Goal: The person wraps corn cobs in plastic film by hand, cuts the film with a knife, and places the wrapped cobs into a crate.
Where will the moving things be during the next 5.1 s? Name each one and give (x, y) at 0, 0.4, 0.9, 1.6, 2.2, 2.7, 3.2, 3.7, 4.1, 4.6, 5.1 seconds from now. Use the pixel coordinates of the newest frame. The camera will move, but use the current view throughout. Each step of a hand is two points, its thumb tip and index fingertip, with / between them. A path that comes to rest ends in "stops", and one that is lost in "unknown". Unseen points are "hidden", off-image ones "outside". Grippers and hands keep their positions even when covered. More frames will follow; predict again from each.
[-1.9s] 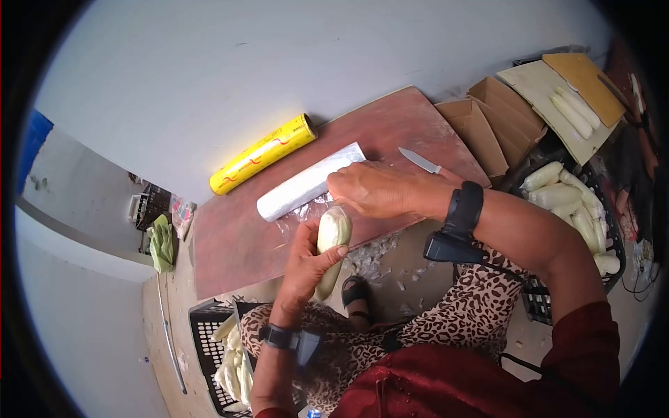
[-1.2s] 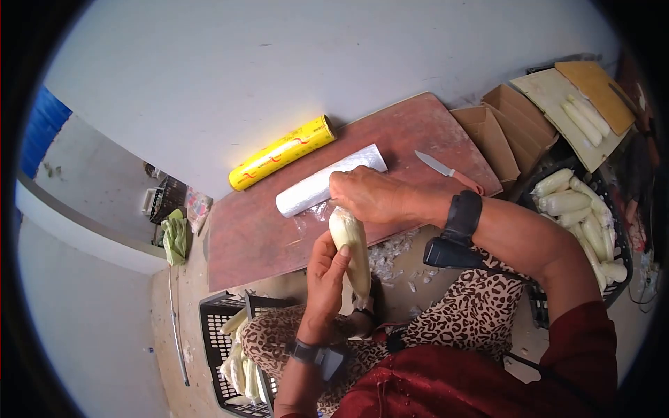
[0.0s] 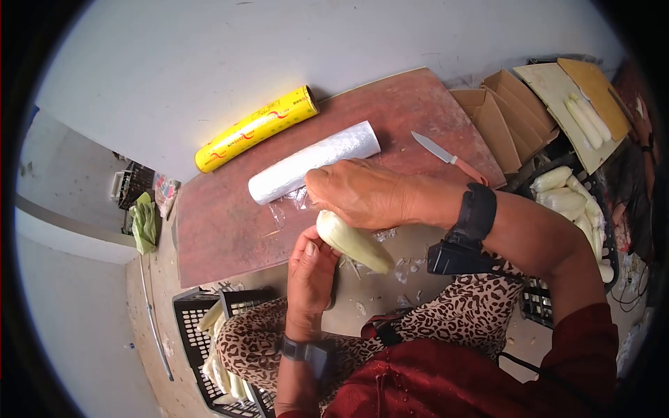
film-wrapped corn cob: (353, 241) (354, 255) (340, 256) (350, 256) (349, 251) (337, 243) (318, 236) (323, 229) (330, 232) (314, 239) (294, 254)
left hand: (316, 245)/(326, 225) (326, 256)/(333, 220) (352, 254)/(336, 219) (324, 250)/(330, 220) (354, 258)/(330, 214) (366, 252)/(340, 227) (327, 246)/(303, 226) (327, 238)/(310, 217) (340, 242)/(320, 218) (290, 243)/(324, 231) (277, 243)/(298, 235)
right hand: (323, 203)/(331, 195) (321, 215)/(330, 204) (329, 213)/(335, 200) (326, 200)/(336, 194) (327, 221)/(336, 209) (330, 214)/(342, 209) (321, 213)/(331, 217) (327, 219)/(336, 222) (336, 222)/(348, 226) (332, 241)/(345, 239) (328, 259)/(338, 256)

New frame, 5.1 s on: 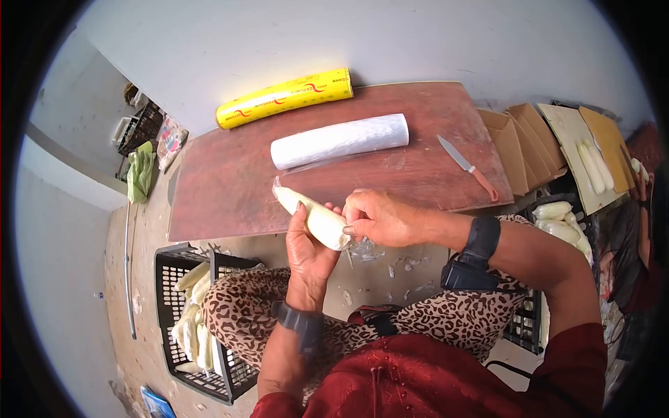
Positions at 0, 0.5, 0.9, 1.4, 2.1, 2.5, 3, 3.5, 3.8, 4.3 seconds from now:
film-wrapped corn cob: (315, 217) (309, 221) (315, 218) (353, 225) (368, 231) (375, 224) (373, 226) (371, 227) (367, 235) (363, 229)
left hand: (299, 204)/(320, 201) (287, 205)/(312, 206) (306, 206)/(326, 201) (364, 237)/(372, 222) (381, 247)/(385, 231) (371, 231)/(377, 220) (381, 235)/(373, 215) (353, 222)/(360, 218) (359, 227)/(368, 213) (378, 233)/(367, 216)
right hand: (350, 229)/(360, 227) (345, 239)/(353, 234) (356, 253)/(362, 241) (355, 179)/(346, 178) (359, 158)/(358, 172) (360, 151)/(361, 169) (356, 162)/(358, 176) (355, 158)/(356, 174) (354, 162)/(355, 177) (360, 167)/(366, 177)

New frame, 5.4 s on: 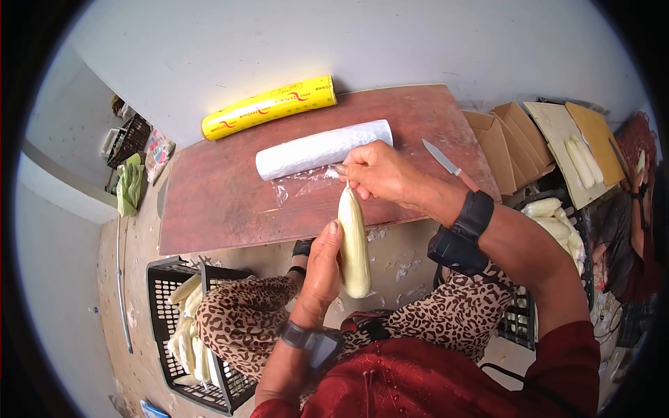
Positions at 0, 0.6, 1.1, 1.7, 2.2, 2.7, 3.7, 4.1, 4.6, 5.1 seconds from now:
film-wrapped corn cob: (353, 242) (352, 254) (351, 257) (350, 259) (354, 252) (349, 244) (351, 251) (347, 251) (348, 252) (354, 249)
left hand: (337, 225)/(354, 223) (357, 240)/(353, 221) (336, 226)/(356, 220) (334, 227)/(357, 218) (341, 234)/(352, 220) (359, 242)/(351, 219) (361, 245)/(352, 219) (358, 231)/(358, 212) (341, 230)/(348, 212) (359, 236)/(351, 215)
right hand: (338, 170)/(346, 183) (336, 183)/(344, 194) (331, 180)/(339, 194) (330, 197)/(331, 206) (328, 201)/(339, 207) (330, 205)/(339, 214) (327, 208)/(338, 215) (333, 175)/(341, 190) (326, 181)/(332, 195) (325, 199)/(335, 207)

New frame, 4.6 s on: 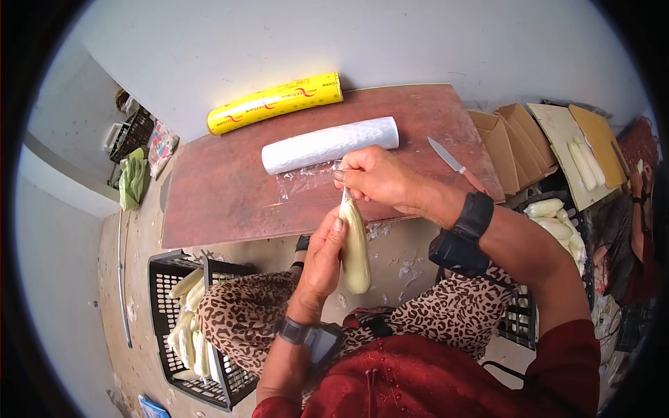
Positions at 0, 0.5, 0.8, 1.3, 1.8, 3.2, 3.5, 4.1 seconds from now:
film-wrapped corn cob: (354, 246) (361, 242) (358, 240) (352, 247) (362, 254) (380, 252) (386, 248) (372, 264)
left hand: (348, 223)/(354, 206) (365, 229)/(357, 208) (369, 230)/(356, 213) (360, 215)/(354, 208) (354, 214)/(363, 224) (375, 230)/(381, 226) (383, 235)/(379, 224) (372, 227)/(380, 230)
right hand: (333, 174)/(339, 189) (332, 191)/(343, 200) (336, 191)/(346, 196) (343, 185)/(351, 195) (351, 202)/(358, 209) (366, 205)/(370, 205) stops

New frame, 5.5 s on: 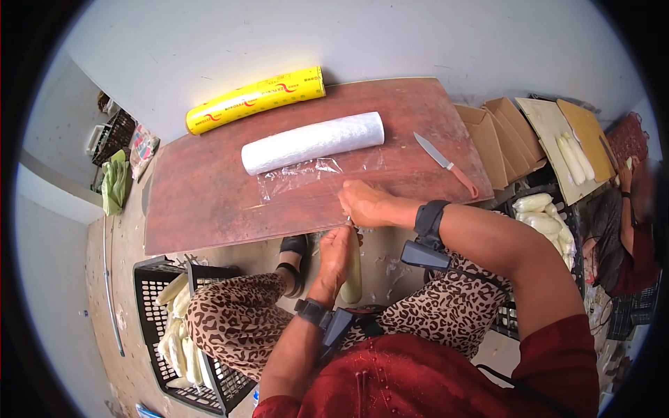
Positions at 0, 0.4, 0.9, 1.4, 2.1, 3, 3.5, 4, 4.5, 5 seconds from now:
knife with orange handle: (448, 165) (448, 165) (444, 165) (438, 171) (363, 210) (364, 220) (358, 219) (389, 228) (369, 224) (355, 221)
right hand: (350, 213)/(348, 208) (391, 166)/(396, 163) (454, 181)/(461, 180) (450, 183)/(454, 177) (386, 217)/(389, 207) (389, 233)/(387, 226) (388, 236)/(384, 226) (420, 242)/(415, 233) (400, 240)/(394, 230) (385, 233)/(381, 225)

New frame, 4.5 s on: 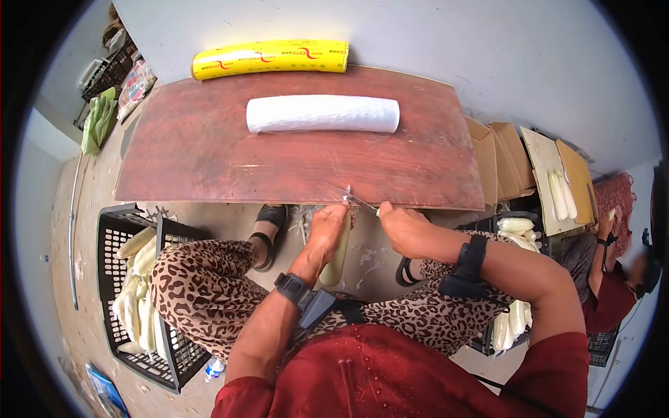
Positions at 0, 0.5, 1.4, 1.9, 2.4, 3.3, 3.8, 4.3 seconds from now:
film-wrapped corn cob: (336, 255) (337, 257) (337, 257) (341, 260) (356, 259) (373, 257) (374, 250) (364, 233)
knife with orange handle: (371, 208) (358, 201) (358, 205) (358, 200) (404, 173) (423, 171) stops
left hand: (345, 202)/(352, 215) (344, 205)/(350, 215) (345, 209)/(353, 216) (348, 220)/(356, 225) (366, 224)/(373, 233) (362, 215)/(378, 223) (365, 218)/(378, 210) (373, 232)/(381, 208)
right hand: (397, 231)/(393, 219) (383, 221)/(381, 212) (387, 235)/(383, 220) (383, 218)/(381, 208) (418, 175)/(417, 168) (365, 210)/(353, 216) (359, 197)/(366, 206) (368, 194)/(378, 194)

